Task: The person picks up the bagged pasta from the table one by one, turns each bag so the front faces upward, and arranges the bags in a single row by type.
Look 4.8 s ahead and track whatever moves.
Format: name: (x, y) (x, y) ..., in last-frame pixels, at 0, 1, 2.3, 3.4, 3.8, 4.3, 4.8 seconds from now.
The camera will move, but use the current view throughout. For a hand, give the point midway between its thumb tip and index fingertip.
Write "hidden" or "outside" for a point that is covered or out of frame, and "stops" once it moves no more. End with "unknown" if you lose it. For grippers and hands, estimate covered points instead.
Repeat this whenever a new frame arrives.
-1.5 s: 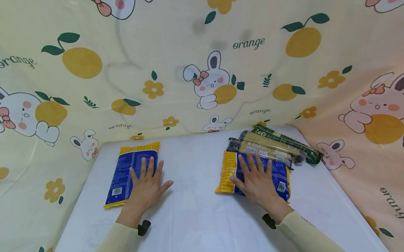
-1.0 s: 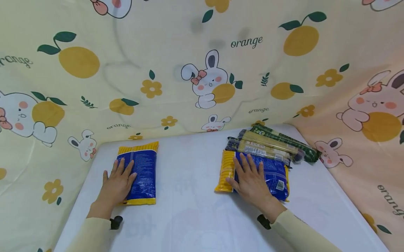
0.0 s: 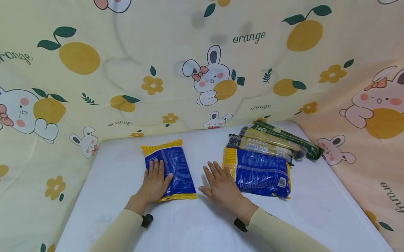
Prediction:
blue and yellow orecchiette bag: (169, 170) (182, 181) (183, 182) (182, 172) (182, 171) (187, 165) (194, 166)
left hand: (171, 168) (182, 168) (203, 150) (189, 138) (186, 138) (178, 129) (179, 134)
right hand: (206, 177) (199, 198) (201, 197) (214, 188) (214, 191) (216, 184) (221, 179)

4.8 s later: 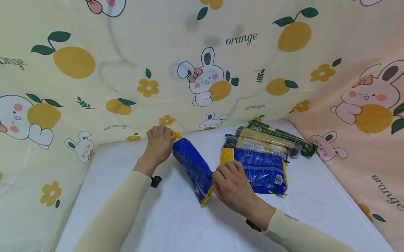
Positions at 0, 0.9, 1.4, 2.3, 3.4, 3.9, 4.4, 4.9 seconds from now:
blue and yellow orecchiette bag: (193, 167) (194, 165) (184, 178) (178, 182) (168, 180) (167, 180) (160, 179) (133, 176)
left hand: (176, 135) (179, 136) (161, 145) (158, 154) (176, 185) (186, 174) (180, 175) (151, 171)
right hand: (220, 178) (217, 178) (184, 200) (181, 203) (197, 189) (237, 167) (253, 165) (250, 167)

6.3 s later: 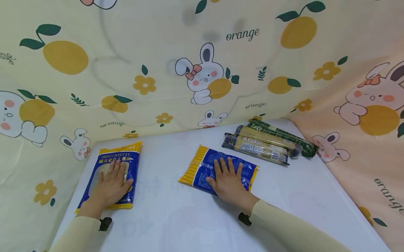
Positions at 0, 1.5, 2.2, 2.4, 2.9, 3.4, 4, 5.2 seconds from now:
blue and yellow orecchiette bag: (220, 173) (202, 177) (198, 179) (197, 178) (197, 178) (198, 178) (199, 179) (196, 171)
left hand: (133, 171) (203, 173) (200, 168) (200, 168) (200, 169) (207, 148) (216, 148) (205, 138)
right hand: (215, 169) (221, 181) (215, 185) (212, 185) (213, 188) (216, 190) (219, 192) (227, 187)

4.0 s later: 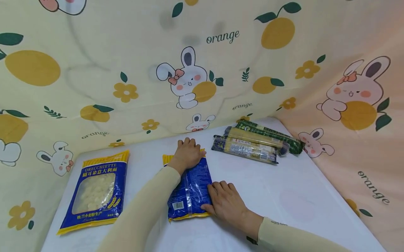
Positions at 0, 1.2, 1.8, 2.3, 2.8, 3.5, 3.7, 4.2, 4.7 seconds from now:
blue and yellow orecchiette bag: (189, 185) (185, 177) (187, 174) (188, 161) (189, 161) (199, 166) (196, 166) (192, 172) (188, 179)
left hand: (205, 151) (193, 143) (191, 140) (175, 130) (176, 133) (184, 135) (180, 137) (170, 145) (159, 154)
right hand: (210, 196) (218, 191) (221, 194) (223, 178) (222, 178) (227, 181) (217, 186) (206, 195) (192, 205)

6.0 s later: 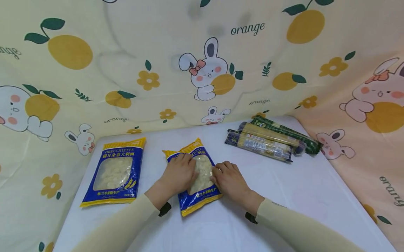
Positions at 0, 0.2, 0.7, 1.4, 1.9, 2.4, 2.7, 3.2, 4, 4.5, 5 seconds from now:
blue and yellow orecchiette bag: (193, 176) (190, 178) (181, 174) (181, 173) (172, 169) (163, 165) stops
clear spaghetti pack with dark ends: (259, 146) (259, 146) (259, 146) (258, 145) (258, 144) (252, 148) (244, 155) (241, 159) (218, 174) stops
left hand: (199, 167) (206, 178) (188, 180) (204, 172) unknown
right hand: (215, 174) (210, 180) (226, 172) (264, 148) (263, 149) (256, 152) (249, 159) (248, 163) (222, 181) (222, 183) (221, 184)

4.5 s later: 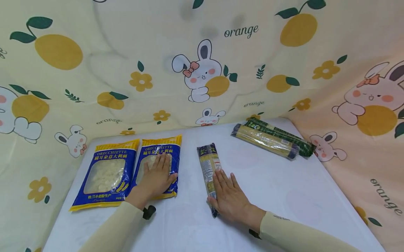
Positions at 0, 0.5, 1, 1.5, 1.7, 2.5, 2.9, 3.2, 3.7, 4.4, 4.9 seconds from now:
clear spaghetti pack with dark ends: (212, 178) (213, 178) (213, 179) (213, 178) (213, 177) (209, 163) (209, 163) (208, 163) (212, 155) (209, 162) (210, 163)
left hand: (177, 164) (205, 149) (219, 146) (217, 145) (217, 143) (207, 127) (206, 127) (205, 127) (209, 122) (204, 125) (202, 127)

